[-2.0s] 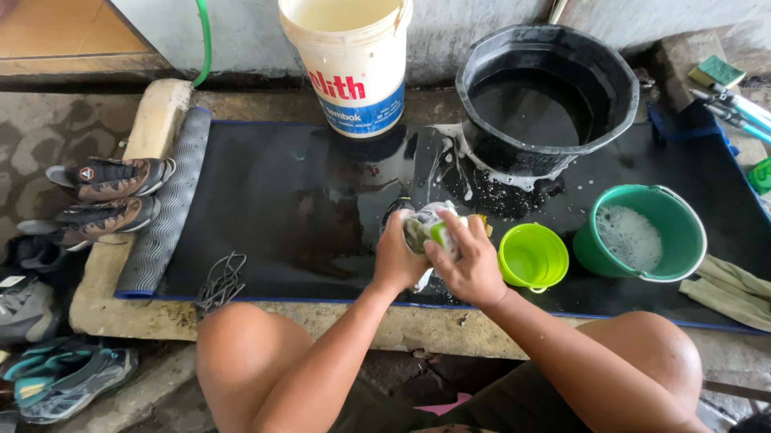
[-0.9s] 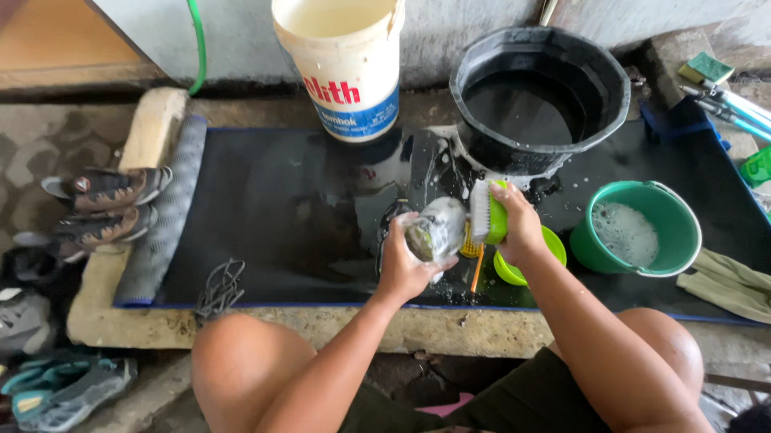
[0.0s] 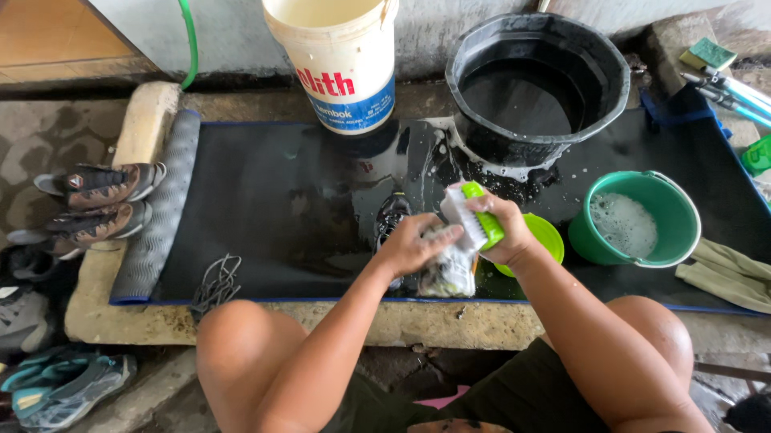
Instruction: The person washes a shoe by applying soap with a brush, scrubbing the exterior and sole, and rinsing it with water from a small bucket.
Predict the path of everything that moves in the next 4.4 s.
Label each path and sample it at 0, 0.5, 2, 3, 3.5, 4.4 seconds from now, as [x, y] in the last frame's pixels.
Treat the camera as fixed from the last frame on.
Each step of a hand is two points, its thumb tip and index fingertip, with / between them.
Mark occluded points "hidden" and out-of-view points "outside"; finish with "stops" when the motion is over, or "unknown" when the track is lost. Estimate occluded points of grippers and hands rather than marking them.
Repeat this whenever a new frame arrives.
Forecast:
black sneaker with green-patterned sole: [447, 261] [422, 225] [409, 192] [400, 233] [398, 231] [396, 246]
green scrub brush with white bristles: [473, 216] [474, 201] [437, 202] [424, 208] [429, 232] [421, 239]
left hand: [465, 238]/[455, 242] [400, 190]/[405, 213] [384, 183]/[389, 194] [397, 217]/[392, 226] [394, 215]/[384, 226] [387, 224]/[371, 215]
right hand: [472, 204]/[451, 189] [469, 203]/[481, 173] [433, 211]/[455, 172] [418, 229]/[413, 209] [416, 248]/[425, 226] [412, 249]/[418, 227]

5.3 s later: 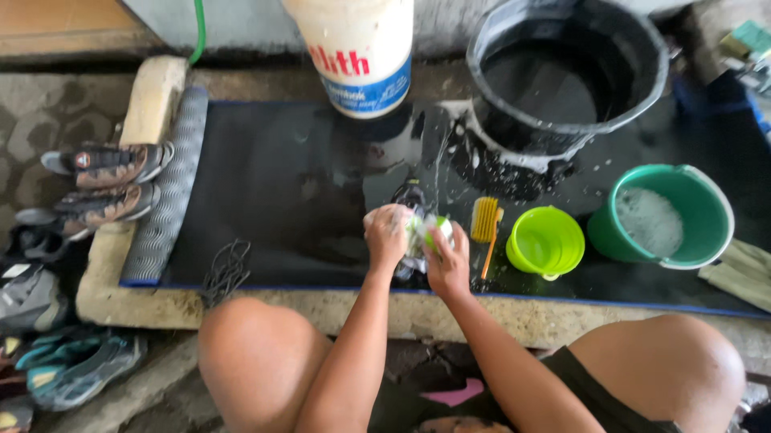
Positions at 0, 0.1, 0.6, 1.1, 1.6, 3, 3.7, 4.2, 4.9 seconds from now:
black sneaker with green-patterned sole: [412, 238] [418, 237] [411, 232] [419, 230] [428, 240] [422, 241] [395, 231] [378, 211] [403, 215]
green scrub brush with white bristles: [437, 233] [448, 242] [436, 226] [438, 239] [449, 245] [451, 235] [449, 256] [419, 217] [475, 206]
left hand: [408, 211]/[411, 213] [410, 213]/[412, 213] [414, 214]/[411, 212] [417, 210]/[417, 209] [420, 209]/[420, 206] [430, 226]/[421, 216] [432, 226]/[429, 223] [388, 212]/[385, 192] [407, 226]/[401, 200]
right hand: [428, 246]/[432, 226] [435, 254]/[441, 233] [423, 235]/[438, 210] [427, 245]/[444, 220] [449, 243]/[451, 223] [445, 231]/[449, 219] [448, 249]/[465, 233] [413, 222]/[433, 196] [475, 204]/[495, 184]

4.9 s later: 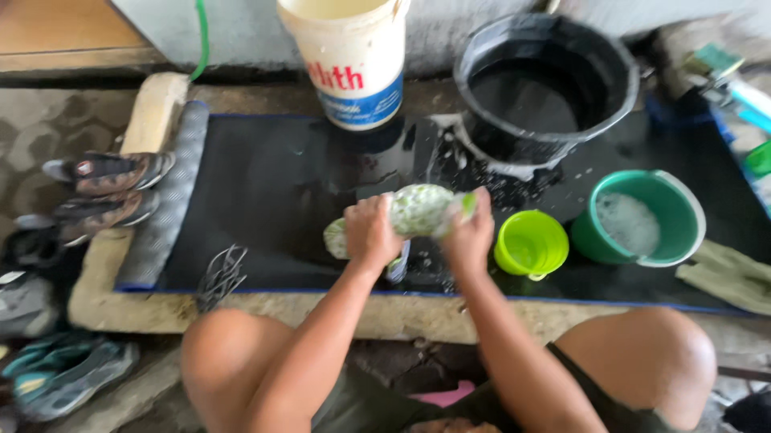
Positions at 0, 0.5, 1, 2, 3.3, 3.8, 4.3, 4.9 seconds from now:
green scrub brush with white bristles: [459, 212] [424, 218] [419, 221] [421, 223] [444, 218] [459, 226] [453, 215] [459, 216]
left hand: [395, 230]/[389, 204] [388, 219]/[396, 202] [398, 216]/[403, 209] [391, 208]/[394, 199] [391, 229]/[411, 215] [376, 223]/[391, 199] [380, 218]/[389, 198] [382, 225]/[383, 205]
right hand: [458, 209]/[477, 191] [419, 220]/[438, 197] [404, 229]/[421, 206] [412, 226]/[423, 203] [434, 226]/[431, 194] [446, 225]/[441, 197] [445, 204]/[458, 185] [460, 202]/[477, 187]

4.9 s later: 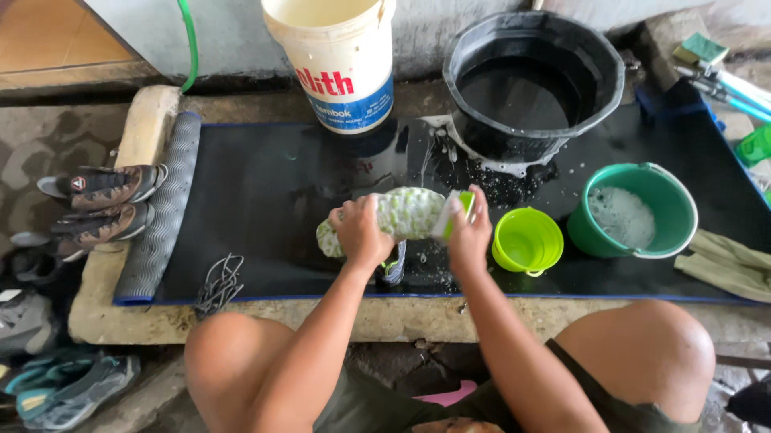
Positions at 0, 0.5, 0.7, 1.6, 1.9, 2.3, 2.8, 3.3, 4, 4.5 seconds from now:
black sneaker with green-patterned sole: [384, 221] [435, 219] [432, 229] [409, 242] [410, 250] [410, 253] [406, 233] [403, 235] [410, 233] [415, 223]
green scrub brush with white bristles: [455, 214] [477, 199] [458, 218] [426, 233] [413, 223] [413, 228] [422, 227] [423, 241] [454, 258] hidden
left hand: [379, 226]/[379, 207] [457, 247]/[417, 194] [451, 257]/[424, 198] [403, 236]/[411, 203] [400, 244]/[412, 225] [388, 268]/[411, 228] [410, 247]/[418, 215] [414, 246]/[410, 209] [404, 212]/[382, 195] [417, 215]/[404, 179]
right hand: [455, 200]/[472, 184] [481, 186]/[483, 162] [453, 208]/[460, 181] [419, 234]/[426, 206] [412, 227]/[416, 197] [411, 234]/[414, 205] [424, 222]/[437, 201] [421, 239]/[430, 215] [447, 253]/[459, 242] [436, 239]/[434, 236]

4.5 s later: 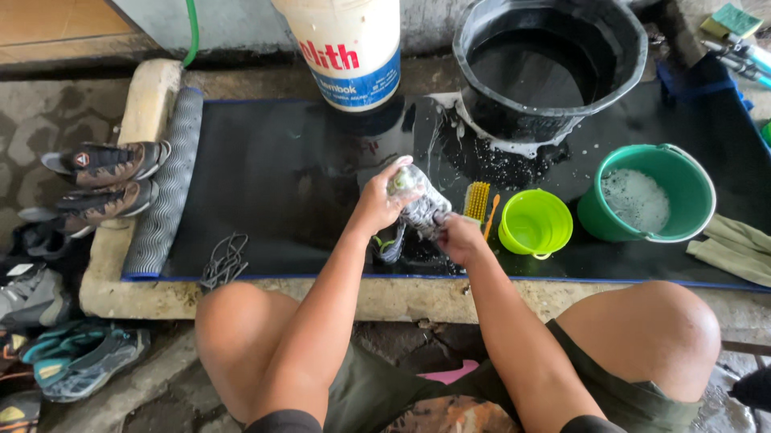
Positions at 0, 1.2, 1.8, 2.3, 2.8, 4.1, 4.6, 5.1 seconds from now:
black sneaker with green-patterned sole: [420, 202] [434, 191] [406, 171] [457, 176] [440, 191] [444, 186] [437, 187] [430, 211]
left hand: [422, 193]/[410, 156] [453, 207]/[408, 154] [434, 163]/[372, 141] [429, 157]/[444, 179] [415, 177]/[427, 189] [451, 202]/[425, 176] [445, 194]/[415, 183] [432, 189]/[423, 199]
right hand: [441, 219]/[439, 217] [453, 173]/[444, 181] [437, 168]/[441, 168] [467, 157]/[471, 192] [463, 192]/[453, 193] [488, 165]/[445, 179] [470, 160]/[448, 181] [446, 191]/[449, 184]

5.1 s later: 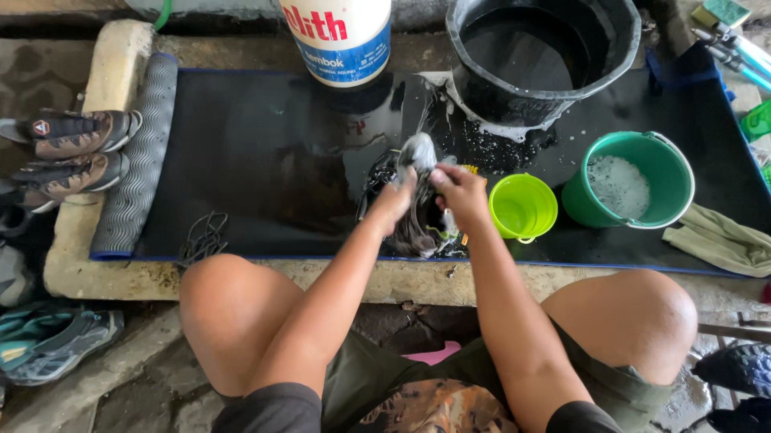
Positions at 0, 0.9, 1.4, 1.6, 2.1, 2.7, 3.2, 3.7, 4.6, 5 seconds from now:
black sneaker with green-patterned sole: [418, 192] [441, 170] [424, 166] [427, 170] [413, 202] [422, 214] [422, 214] [424, 213] [419, 244] [436, 229]
small lime-green bucket: [522, 207] [523, 204] [465, 135] [485, 118] [562, 41] [542, 69] [504, 168] [486, 180] [484, 178] [498, 161]
left hand: [421, 169]/[412, 180] [427, 202]/[428, 199] [444, 209]/[436, 187] [443, 201]/[426, 190] [443, 230]/[425, 246] [446, 239]/[437, 253] [438, 258]/[431, 247] [453, 209]/[439, 208] [424, 214]/[409, 215] [450, 210]/[426, 230]
right hand: [435, 173]/[438, 166] [527, 222]/[542, 233] [483, 192]/[493, 154] [499, 176]/[516, 144] [574, 104]/[603, 35] [565, 102]/[577, 81] [540, 176]/[557, 144] [524, 192]/[535, 147] [515, 186]/[521, 144] [530, 174]/[540, 130]

